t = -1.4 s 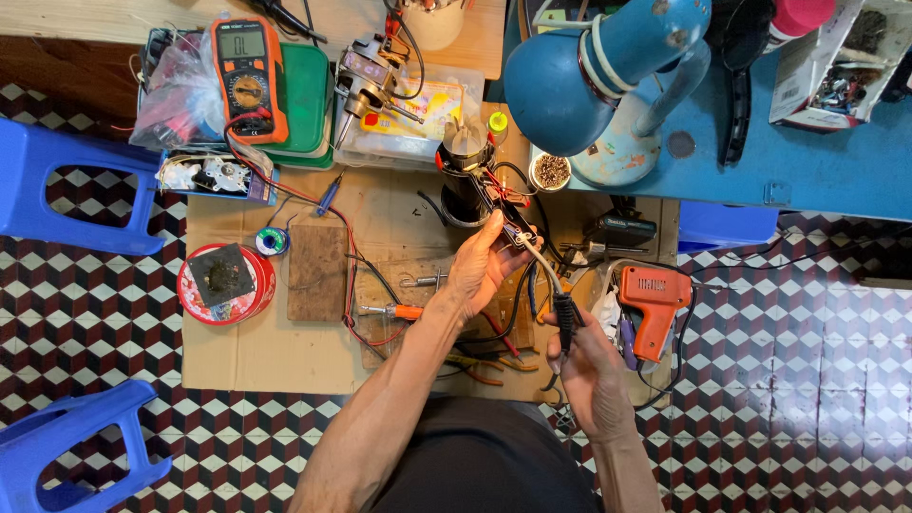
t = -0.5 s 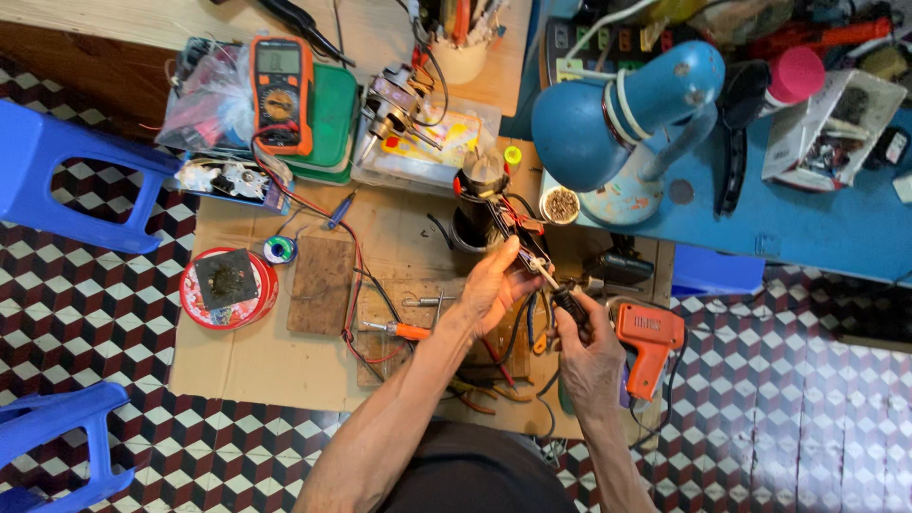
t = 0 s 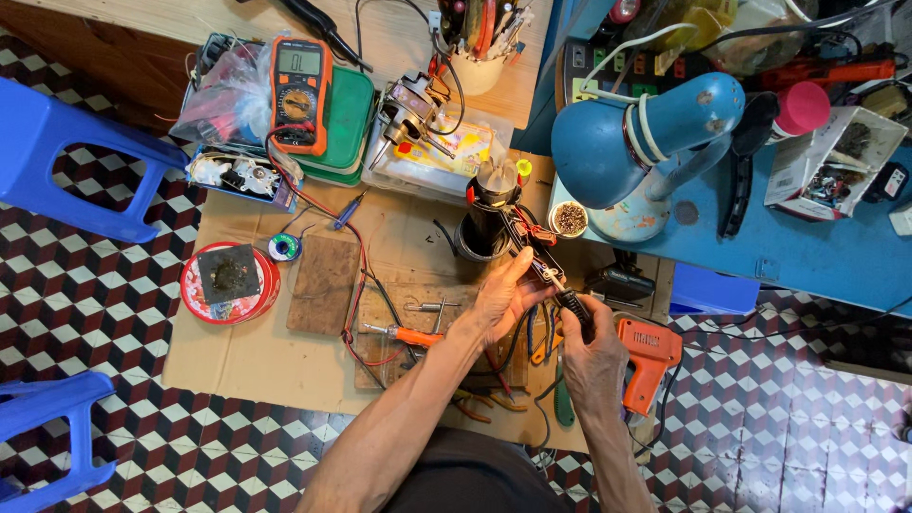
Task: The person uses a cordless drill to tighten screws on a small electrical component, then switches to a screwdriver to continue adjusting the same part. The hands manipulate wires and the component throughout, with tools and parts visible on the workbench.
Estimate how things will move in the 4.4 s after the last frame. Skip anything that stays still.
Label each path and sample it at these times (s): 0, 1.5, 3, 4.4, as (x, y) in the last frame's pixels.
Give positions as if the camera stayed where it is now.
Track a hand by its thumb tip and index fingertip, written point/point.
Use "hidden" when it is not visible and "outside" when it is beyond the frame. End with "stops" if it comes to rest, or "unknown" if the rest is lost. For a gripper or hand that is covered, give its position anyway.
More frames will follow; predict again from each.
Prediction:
left hand: (526, 252)/(541, 256) (550, 240)/(553, 260) (542, 238)/(548, 260) (544, 245)/(554, 270)
right hand: (568, 315)/(575, 304) (567, 306)/(561, 283) (569, 292)/(559, 298) (572, 285)/(566, 291)

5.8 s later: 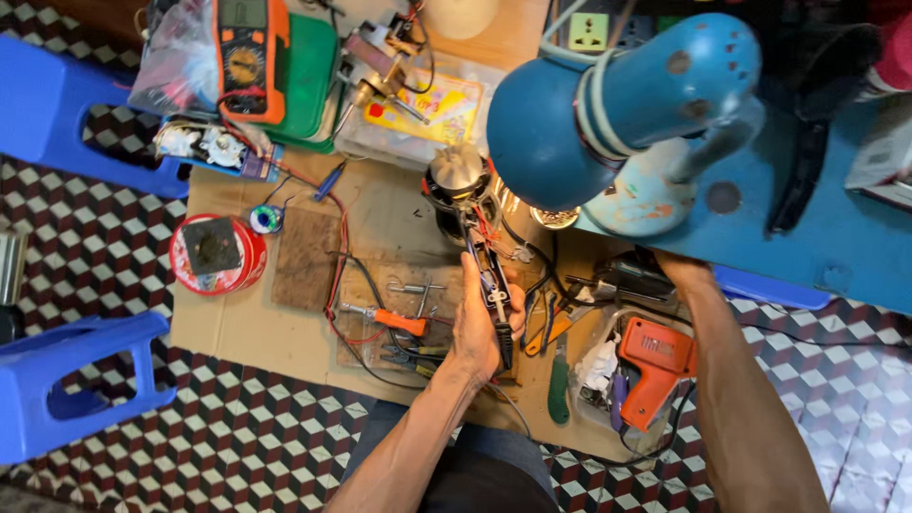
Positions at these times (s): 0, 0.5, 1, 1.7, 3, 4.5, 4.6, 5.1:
yellow and black cordless drill: (634, 274) (612, 292) (605, 354) (634, 482) (641, 426) (579, 318) (585, 320) (629, 350)
left hand: (462, 259)/(511, 275) (461, 261)/(509, 285) (456, 253)/(497, 305) (447, 254)/(493, 289) stops
right hand: (646, 221)/(663, 209) (625, 253)/(621, 260) (570, 375)/(576, 370) (581, 489)/(604, 454) (589, 447)/(629, 410) (512, 374)/(512, 322) (521, 376)/(524, 326) (553, 404)/(560, 349)

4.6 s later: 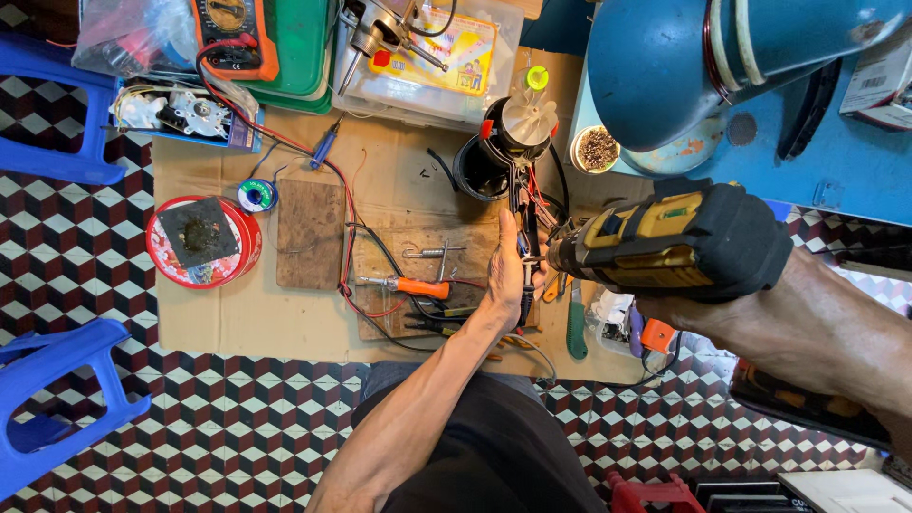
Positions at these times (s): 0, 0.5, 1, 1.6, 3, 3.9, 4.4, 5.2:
yellow and black cordless drill: (684, 254) (726, 276) (708, 274) (709, 275) (685, 234) (753, 370) (582, 311) (587, 267)
right hand: (638, 314)/(624, 268) (666, 335)/(657, 285) (667, 327)/(670, 303) (677, 333)/(681, 312) (674, 294)/(676, 275) (728, 368)/(731, 350) (573, 308)/(561, 303) (540, 305)/(549, 293)

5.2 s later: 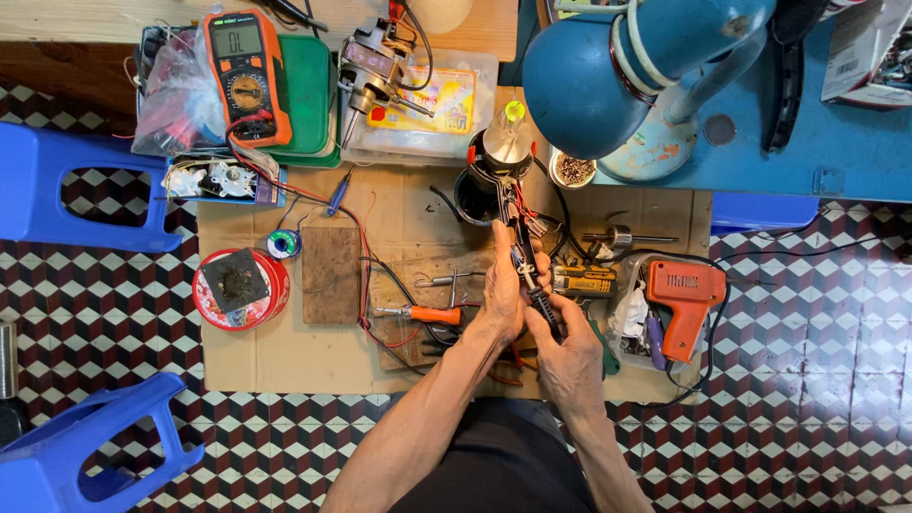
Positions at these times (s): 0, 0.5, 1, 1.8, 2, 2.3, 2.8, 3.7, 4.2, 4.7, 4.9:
left hand: (494, 225)/(536, 246) (498, 225)/(541, 245) (502, 230)/(545, 249) (504, 235)/(547, 253) (504, 234)/(546, 251) (505, 231)/(548, 250) (503, 231)/(547, 249) (504, 232)/(551, 246) (515, 252)/(539, 269) (511, 257)/(538, 278) (513, 253)/(536, 276)
right hand: (532, 315)/(542, 304) (543, 300)/(540, 292) (549, 287)/(542, 310) (546, 285)/(539, 305) (549, 281)/(541, 308) (536, 285)/(538, 280) (533, 291)/(539, 284) (571, 285)/(547, 282) (554, 280)/(543, 284) (547, 284)/(530, 293) (544, 284)/(532, 297)

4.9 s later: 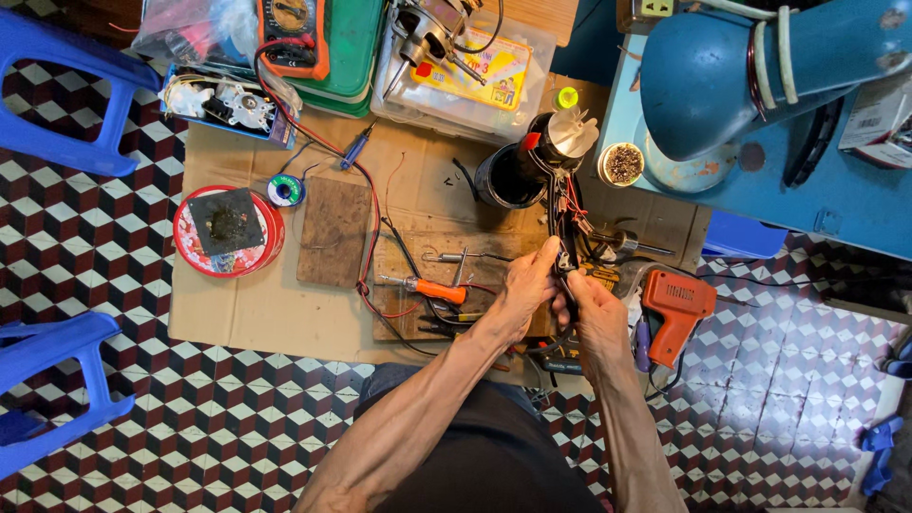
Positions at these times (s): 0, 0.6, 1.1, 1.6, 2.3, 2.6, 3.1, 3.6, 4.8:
left hand: (553, 241)/(568, 267) (554, 254)/(566, 259) (556, 261)/(570, 254) (559, 260)/(572, 253) (554, 259)/(568, 248) (552, 256)/(567, 248) (551, 255)/(566, 245) (559, 260)/(569, 252) (576, 265)/(575, 259)
right hand: (575, 276)/(557, 287) (617, 268)/(607, 257) (578, 253)/(569, 248) (575, 255)/(568, 251) (574, 262)/(562, 249) (577, 263)/(565, 251) (581, 273)/(572, 259) (599, 301)/(576, 289) (559, 341)/(544, 336)

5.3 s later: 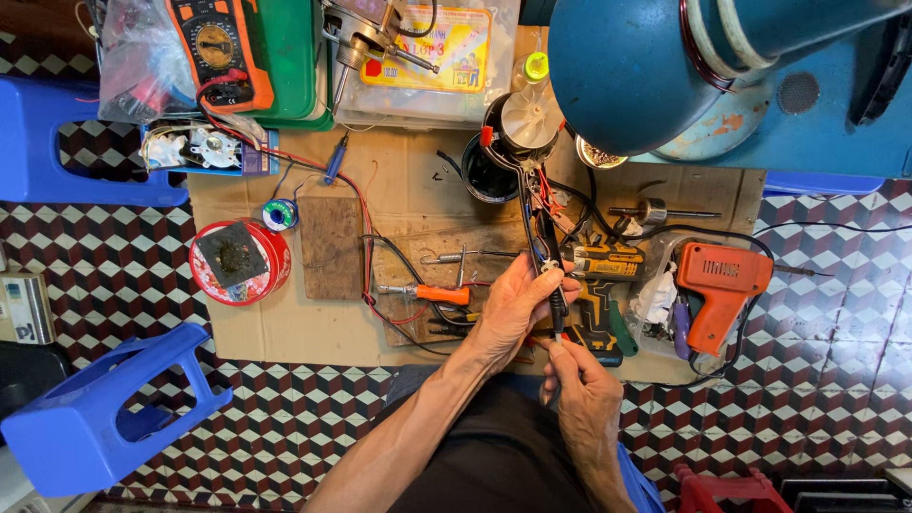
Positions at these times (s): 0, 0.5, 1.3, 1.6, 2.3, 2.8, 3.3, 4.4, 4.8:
left hand: (554, 272)/(563, 261) (555, 271)/(564, 263) (546, 275)/(553, 264) (534, 257)/(539, 258) (556, 272)/(552, 259) (558, 272)/(555, 261) (554, 261)/(549, 256) (564, 266)/(556, 259) (562, 268)/(550, 258)

